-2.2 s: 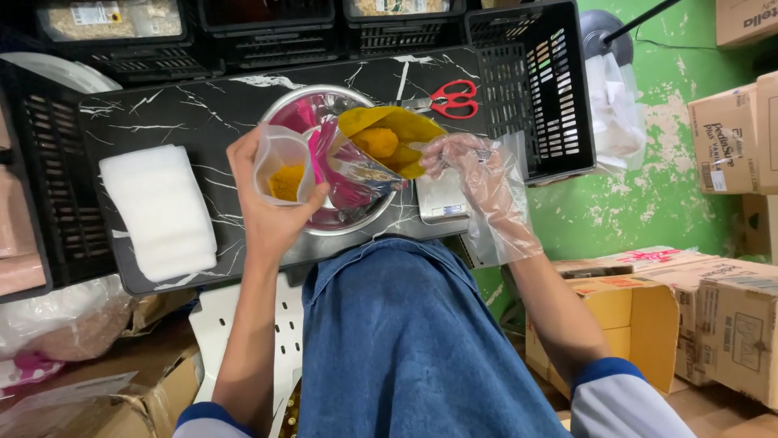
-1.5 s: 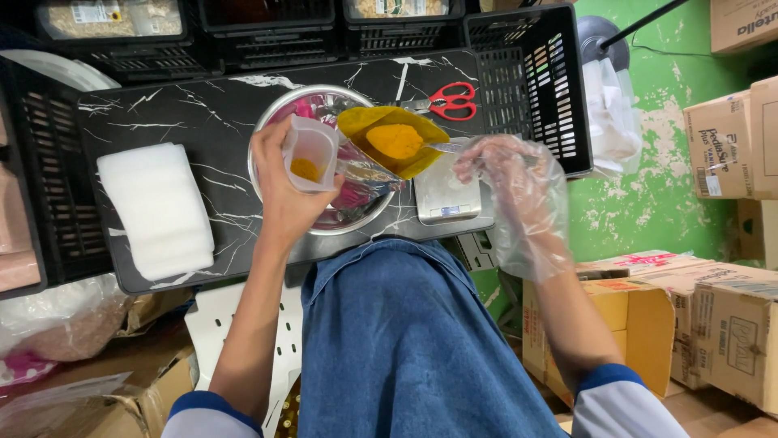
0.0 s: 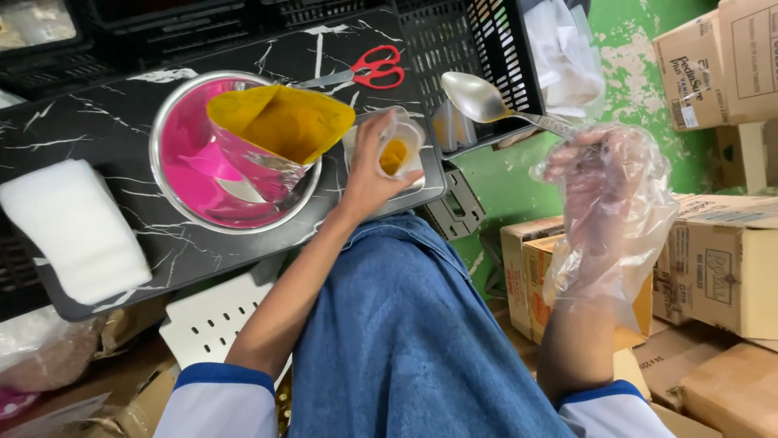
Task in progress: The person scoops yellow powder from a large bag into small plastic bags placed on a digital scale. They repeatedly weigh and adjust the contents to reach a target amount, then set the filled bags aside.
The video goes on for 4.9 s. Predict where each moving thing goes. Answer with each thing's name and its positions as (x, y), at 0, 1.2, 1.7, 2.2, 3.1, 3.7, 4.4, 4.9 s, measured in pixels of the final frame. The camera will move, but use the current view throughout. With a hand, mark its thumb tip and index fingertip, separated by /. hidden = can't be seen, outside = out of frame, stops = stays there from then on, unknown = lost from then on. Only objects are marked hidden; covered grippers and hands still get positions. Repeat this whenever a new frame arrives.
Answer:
small clear zip bag of yellow powder: (396, 147) (384, 140) (322, 212) (231, 189) (251, 168) (272, 151) (395, 191) (393, 153)
metal spoon: (523, 116) (516, 96) (351, 120) (360, 126) (372, 136) (306, 173) (474, 100) (519, 112)
large foil bag of yellow powder: (275, 136) (275, 136) (275, 136) (297, 133) (281, 129) stops
left hand: (419, 176)/(392, 112) (395, 176)/(383, 96) (359, 228)/(299, 161) (266, 190)/(200, 148) (291, 176)/(219, 128) (311, 163)/(235, 110) (423, 229)/(402, 137) (419, 209)/(368, 110)
right hand: (613, 142)/(594, 143) (618, 112)/(570, 128) (398, 73)/(376, 117) (326, 99)/(340, 109) (398, 140)/(400, 150) (329, 219)/(289, 220) (594, 99)/(541, 134) (591, 165)/(638, 128)

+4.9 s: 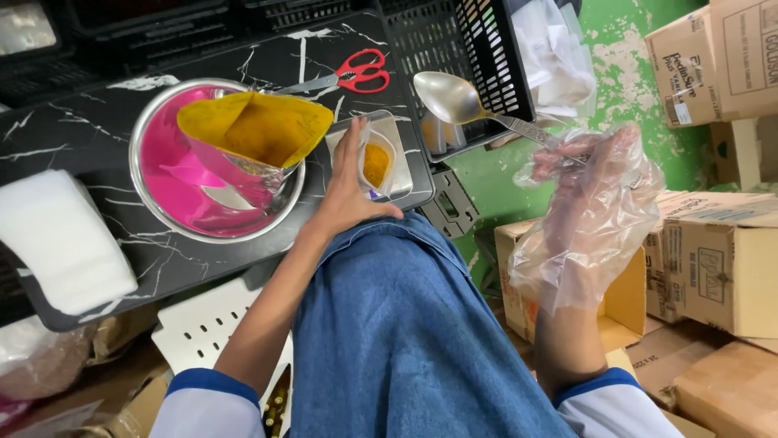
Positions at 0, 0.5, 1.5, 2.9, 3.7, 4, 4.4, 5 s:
small clear zip bag of yellow powder: (377, 162) (360, 157) (361, 194) (222, 179) (276, 153) (257, 157) (259, 195) (287, 163)
metal spoon: (502, 119) (486, 110) (378, 110) (369, 131) (325, 172) (349, 137) (324, 139) (289, 140)
left hand: (405, 217)/(351, 119) (344, 203)/(319, 131) (386, 211)/(350, 148) (264, 185)/(186, 137) (304, 171)/(224, 119) (295, 169)/(208, 126) (294, 218)/(233, 127) (316, 202)/(296, 93)
right hand: (575, 173)/(619, 137) (602, 109)/(567, 141) (422, 100)/(409, 100) (389, 126)/(381, 136) (322, 189)/(317, 190) (331, 193)/(316, 178) (330, 158)/(324, 105) (325, 172)/(272, 107)

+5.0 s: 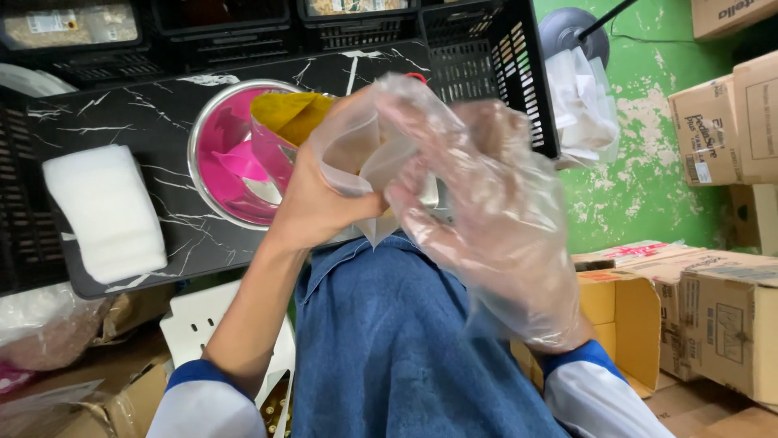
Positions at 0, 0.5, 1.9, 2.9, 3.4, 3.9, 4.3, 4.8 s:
small clear zip bag of yellow powder: (368, 152) (424, 152) (408, 154) (323, 220) (271, 179) stops
metal spoon: (350, 143) (324, 142) (324, 142) hidden hidden (409, 150) stops
large foil bag of yellow powder: (289, 125) (289, 125) (289, 125) (318, 131) (343, 138) stops
left hand: (386, 191)/(388, 92) (433, 184)/(431, 106) (400, 195)/(393, 110) (346, 226)/(318, 178) (299, 185)/(251, 141) (302, 186)/(252, 137) stops
right hand: (409, 159)/(386, 94) (490, 152)/(619, 61) (515, 170)/(559, 112) (368, 136)/(369, 137) (370, 142)/(371, 148) (424, 165)/(414, 175) (451, 150)/(433, 161) (449, 141)/(432, 155)

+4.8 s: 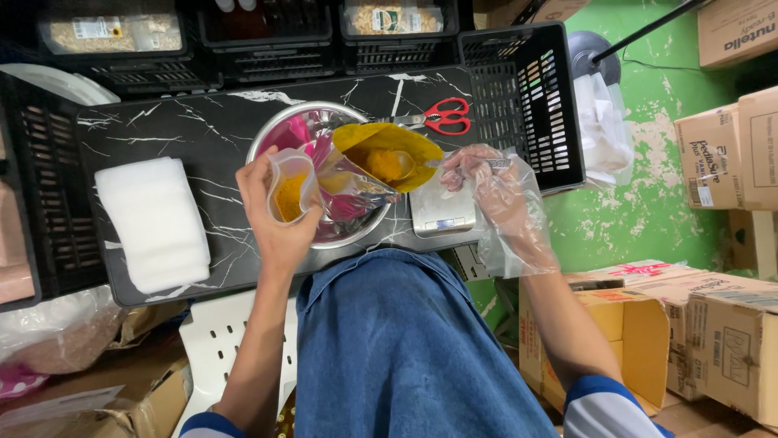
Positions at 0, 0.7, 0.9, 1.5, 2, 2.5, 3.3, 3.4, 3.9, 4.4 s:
small clear zip bag of yellow powder: (291, 189) (325, 175) (343, 171) (312, 188) (411, 177) (439, 160) (400, 168) (400, 168) (400, 168) (402, 157)
metal spoon: (430, 164) (446, 158) (401, 181) hidden hidden (346, 141) stops
left hand: (318, 200)/(274, 149) (349, 197)/(304, 136) (366, 190)/(314, 133) (352, 221)/(304, 127) (430, 226)/(425, 105) (445, 199)/(444, 107) (371, 203)/(360, 135) (368, 201)/(354, 139) (383, 206)/(371, 137) (411, 205)/(388, 119)
right hand: (469, 159)/(451, 171) (522, 151)/(488, 169) (431, 209)/(410, 201) (407, 157)/(393, 156) (431, 212)/(435, 146) (499, 178)/(632, 95) (544, 192)/(590, 134) (539, 191)/(581, 134) (538, 188)/(571, 136) (543, 190)/(578, 139)

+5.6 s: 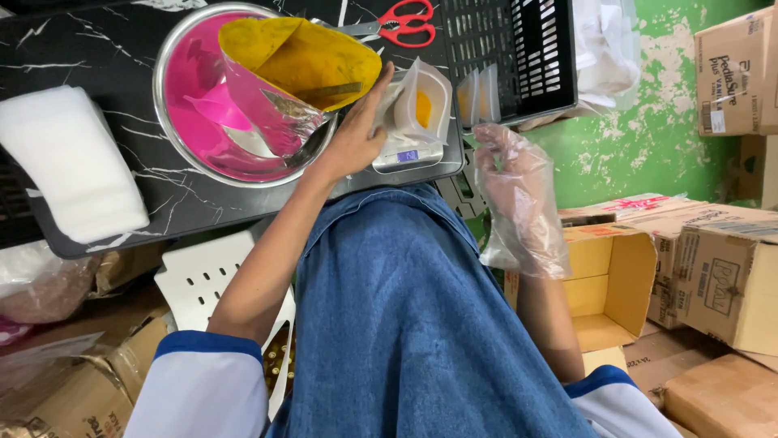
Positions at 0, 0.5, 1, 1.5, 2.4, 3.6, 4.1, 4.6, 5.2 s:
small clear zip bag of yellow powder: (419, 105) (419, 105) (389, 155) (274, 235) (217, 166) (235, 156) (274, 134) (391, 183) (394, 142)
metal spoon: (334, 90) (334, 90) (334, 90) (353, 94) (395, 102) (411, 99) (321, 158) (535, 117) (555, 122)
large foil bag of yellow powder: (292, 79) (292, 79) (292, 79) (291, 102) (287, 122) stops
left hand: (388, 129)/(389, 63) (421, 161)/(377, 63) (406, 183)/(388, 112) (294, 239)/(240, 189) (256, 176)/(167, 119) (271, 170)/(189, 110) (311, 154)/(220, 95) (411, 214)/(397, 133) (381, 177)/(361, 114)
right hand: (480, 155)/(470, 130) (470, 150)/(460, 126) (432, 78)/(414, 60) (268, 86)/(263, 87) (401, 105)/(385, 116) (448, 98)/(423, 108) (325, 217)/(321, 216) (653, 178)/(640, 159) (669, 138)/(622, 155)

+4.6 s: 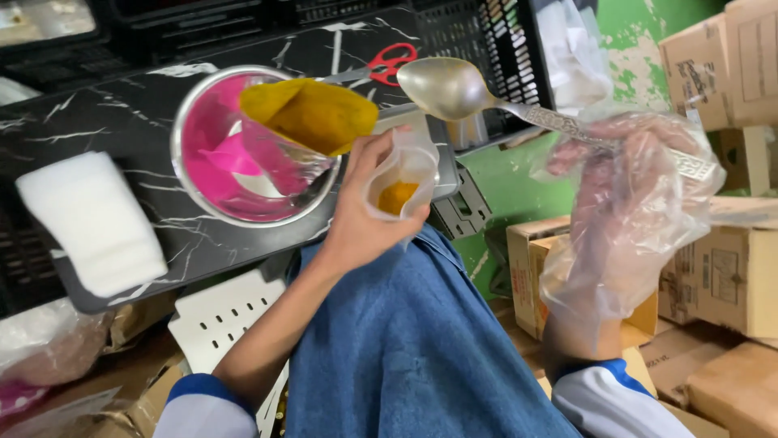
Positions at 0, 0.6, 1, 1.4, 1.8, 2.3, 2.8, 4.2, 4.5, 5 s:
small clear zip bag of yellow powder: (402, 180) (401, 143) (401, 143) (401, 143) (401, 143) (401, 143) (401, 143) (455, 138) (466, 141) (471, 123)
metal spoon: (529, 113) (554, 111) (526, 98) (532, 107) (534, 110) (345, 106) (324, 118) hidden hidden hidden
left hand: (424, 206)/(406, 130) (389, 185)/(366, 127) (368, 181)/(353, 131) (374, 183)/(365, 113) (385, 179)/(371, 108) (368, 174)/(370, 125) (385, 132)/(391, 101) (403, 117)/(380, 147) (405, 118)/(387, 149) (401, 124)/(382, 145)
right hand: (650, 148)/(634, 134) (658, 104)/(617, 128) (623, 87)/(590, 110) (633, 106)/(598, 122) (631, 104)/(601, 123) (385, 105)/(367, 94) (459, 152)/(453, 144) (510, 117)/(611, 27) (559, 73)/(546, 104) (582, 84)/(610, 21)

